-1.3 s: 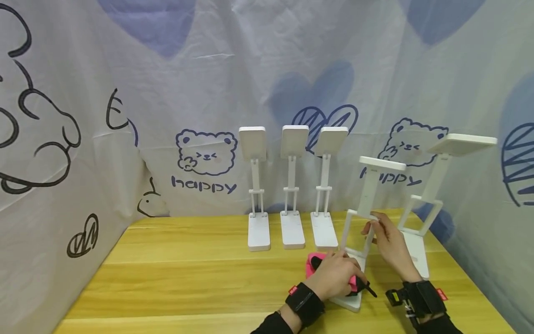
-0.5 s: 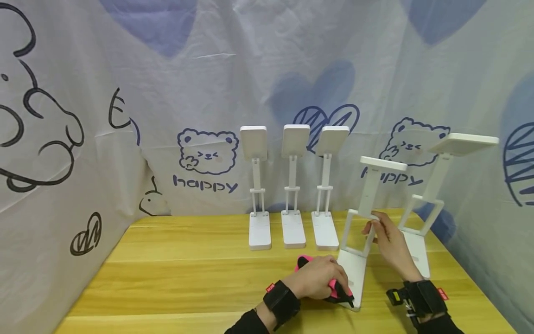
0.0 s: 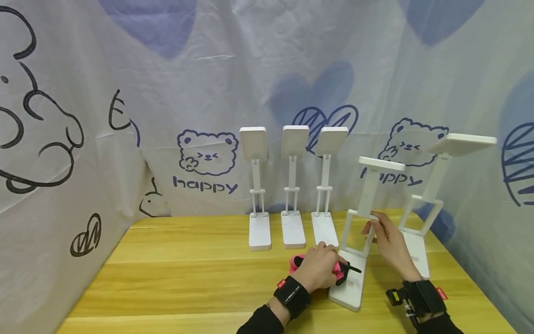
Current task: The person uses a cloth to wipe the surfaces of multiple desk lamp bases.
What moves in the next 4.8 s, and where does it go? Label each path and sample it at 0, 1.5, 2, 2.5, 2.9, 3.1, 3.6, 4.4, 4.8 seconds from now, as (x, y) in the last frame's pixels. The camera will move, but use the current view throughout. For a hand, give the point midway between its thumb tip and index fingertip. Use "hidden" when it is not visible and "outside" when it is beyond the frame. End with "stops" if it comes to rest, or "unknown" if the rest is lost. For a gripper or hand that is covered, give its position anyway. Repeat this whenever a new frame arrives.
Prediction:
pink and black cloth: (320, 270) (335, 278) (319, 282) (309, 283) (308, 276) (311, 272) (316, 264) (335, 272) (333, 281)
left hand: (335, 266) (345, 283) (326, 286) (318, 287) (325, 273) (328, 270) (336, 256) (356, 275) (346, 286)

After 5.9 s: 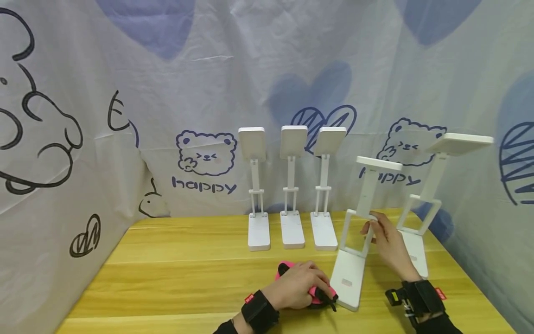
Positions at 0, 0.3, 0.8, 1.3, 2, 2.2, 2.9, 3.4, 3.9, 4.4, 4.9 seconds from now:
pink and black cloth: (309, 287) (302, 285) (286, 281) (277, 275) stops
white folding desk lamp: (362, 214) (363, 214) (363, 214) (362, 214) (362, 214) (363, 214) (363, 205) (365, 194) (361, 185) (357, 179) (356, 178)
left hand: (317, 289) (311, 286) (299, 280) (290, 273) stops
right hand: (362, 216) (362, 215) (363, 214) (361, 220) (325, 274) (323, 282) (335, 281) (336, 265) (338, 250) (338, 245) (337, 232)

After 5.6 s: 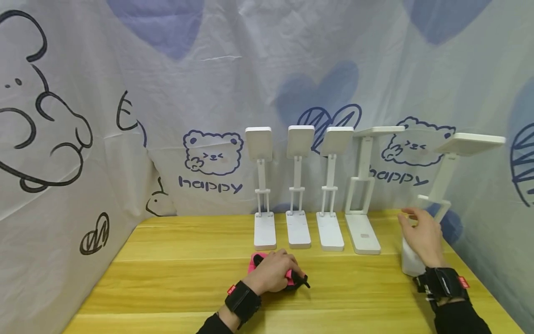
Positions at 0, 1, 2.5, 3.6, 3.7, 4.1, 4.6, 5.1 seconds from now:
pink and black cloth: (280, 273) (280, 273) (281, 273) (319, 272) (326, 270) (343, 270) (349, 270) (356, 271)
white folding desk lamp: (436, 199) (435, 198) (418, 225) (399, 229) stops
left hand: (292, 272) (293, 273) (294, 274) (331, 265) (337, 264) (357, 263) (365, 264) (376, 273)
right hand: (394, 210) (428, 200) (411, 226) (385, 232) stops

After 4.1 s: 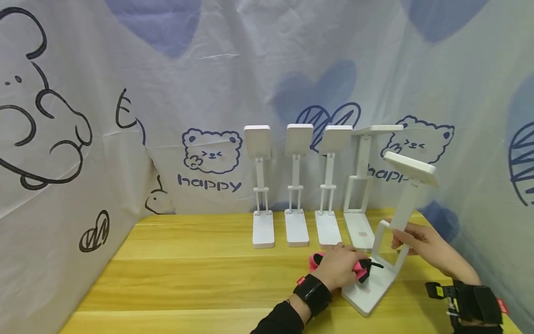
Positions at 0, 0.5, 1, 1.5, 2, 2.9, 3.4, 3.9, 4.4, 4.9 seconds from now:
pink and black cloth: (340, 268) (347, 268) (354, 270) (362, 276) (350, 287) (343, 267) (355, 269) (359, 278) (349, 289) (337, 280)
left hand: (355, 261) (363, 262) (374, 272) (382, 285) (365, 300) (362, 266) (376, 273) (378, 288) (363, 299) (352, 285)

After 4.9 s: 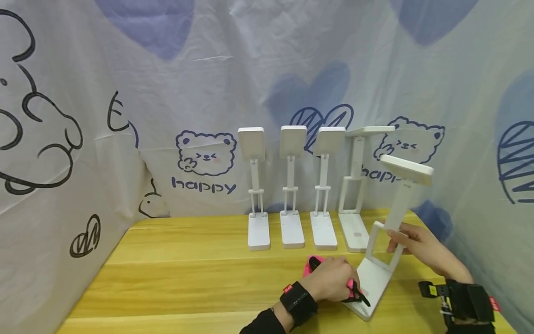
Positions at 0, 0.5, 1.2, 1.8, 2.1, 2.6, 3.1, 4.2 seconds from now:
pink and black cloth: (333, 280) (334, 270) (346, 269) (356, 276) (353, 282) (338, 289) (332, 277) (354, 274)
left hand: (348, 285) (352, 268) (365, 271) (377, 284) (369, 294) (350, 298) (348, 279) (373, 280)

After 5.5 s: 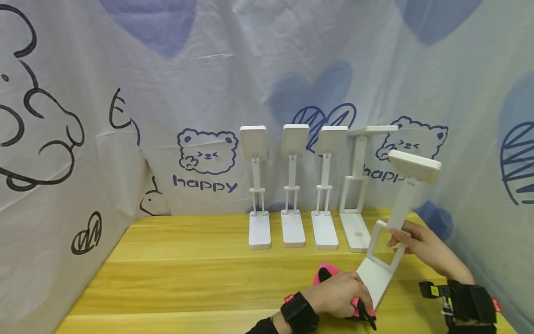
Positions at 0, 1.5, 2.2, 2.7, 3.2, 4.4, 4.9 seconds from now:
pink and black cloth: (344, 292) (315, 286) (301, 284) stops
white folding desk lamp: (394, 227) (394, 226) (405, 225) (413, 221) (422, 211) (413, 187) (412, 187)
left hand: (354, 303) (327, 286) (315, 283) stops
right hand: (381, 230) (382, 228) (395, 226) (404, 220) (413, 211) (409, 186) (410, 192)

